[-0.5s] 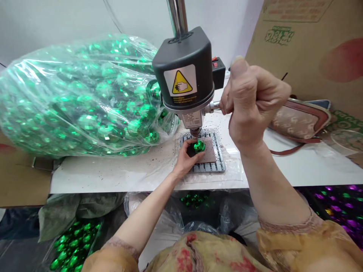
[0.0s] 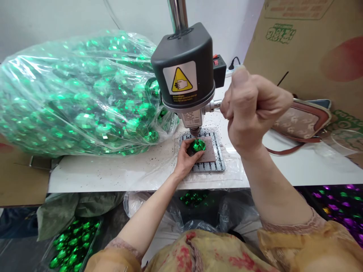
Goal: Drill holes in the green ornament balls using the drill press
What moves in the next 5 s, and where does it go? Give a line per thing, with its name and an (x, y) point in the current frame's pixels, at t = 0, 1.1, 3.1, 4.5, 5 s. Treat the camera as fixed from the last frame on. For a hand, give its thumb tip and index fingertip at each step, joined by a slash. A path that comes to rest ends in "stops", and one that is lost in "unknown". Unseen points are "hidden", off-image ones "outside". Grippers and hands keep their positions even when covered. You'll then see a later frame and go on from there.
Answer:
right hand: (239, 73)/(236, 117) (230, 116)/(237, 140) (239, 52)/(231, 107) (240, 57)/(233, 107) (241, 57)/(236, 107)

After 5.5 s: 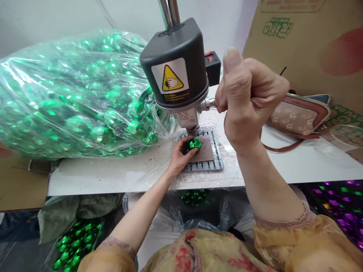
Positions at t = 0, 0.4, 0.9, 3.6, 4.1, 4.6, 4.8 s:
right hand: (229, 53)/(228, 103) (227, 63)/(228, 112) (230, 97)/(228, 131) (227, 59)/(226, 111) (228, 63)/(225, 112) stops

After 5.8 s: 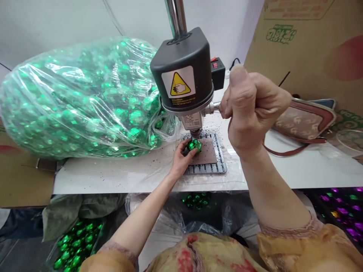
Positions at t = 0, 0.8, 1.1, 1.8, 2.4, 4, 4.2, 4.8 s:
green ornament ball: hidden hidden hidden hidden hidden hidden (177, 131) (189, 145)
left hand: (197, 148)/(191, 139) (206, 153)/(197, 141) (206, 154)/(198, 141) (206, 153)/(197, 141) (206, 153)/(198, 141) (175, 122)/(177, 117) (181, 138)/(181, 127) (192, 147)/(186, 138)
right hand: (237, 71)/(232, 113) (234, 88)/(235, 126) (235, 102)/(234, 133) (231, 121)/(240, 142) (232, 113)/(236, 138) (233, 68)/(235, 113) (237, 66)/(233, 113) (238, 67)/(233, 113)

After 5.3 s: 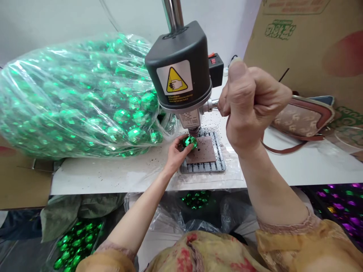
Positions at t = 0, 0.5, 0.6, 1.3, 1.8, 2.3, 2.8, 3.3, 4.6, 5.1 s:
green ornament ball: (191, 143) (193, 145) (194, 145) (190, 143) (197, 144) (198, 146) (198, 146) (199, 145) hidden hidden
left hand: (193, 143)/(189, 135) (195, 148)/(192, 138) (195, 148)/(192, 138) (191, 146)/(185, 136) (200, 151)/(194, 138) (202, 151)/(195, 140) (203, 151)/(196, 141) (202, 152)/(195, 140) (173, 126)/(176, 123) unknown
right hand: (235, 66)/(230, 113) (237, 68)/(230, 111) (236, 67)/(228, 112) (235, 71)/(231, 115) (234, 72)/(230, 114) (234, 81)/(231, 122) (234, 100)/(232, 132) (229, 120)/(236, 141) (234, 41)/(228, 100) (230, 39)/(233, 100)

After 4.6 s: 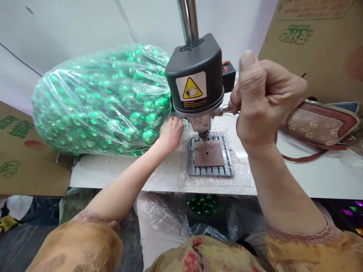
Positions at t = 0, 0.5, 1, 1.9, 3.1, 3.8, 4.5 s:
green ornament ball: hidden hidden hidden (198, 146) (207, 149) (207, 148) (204, 161)
right hand: (247, 54)/(240, 105) (244, 54)/(245, 106) (245, 62)/(240, 109) (247, 60)/(246, 107) (246, 101)/(244, 133) (241, 120)/(252, 143) (241, 63)/(239, 106)

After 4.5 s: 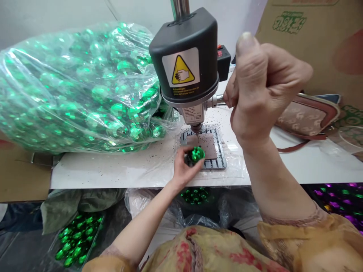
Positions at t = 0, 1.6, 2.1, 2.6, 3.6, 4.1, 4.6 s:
green ornament ball: hidden hidden (168, 115) (182, 145) (196, 142) (199, 143) (200, 143)
right hand: (244, 29)/(235, 94) (247, 41)/(238, 102) (247, 43)/(240, 101) (249, 43)/(240, 101) (242, 46)/(242, 99) (245, 54)/(241, 107) (245, 93)/(237, 127)

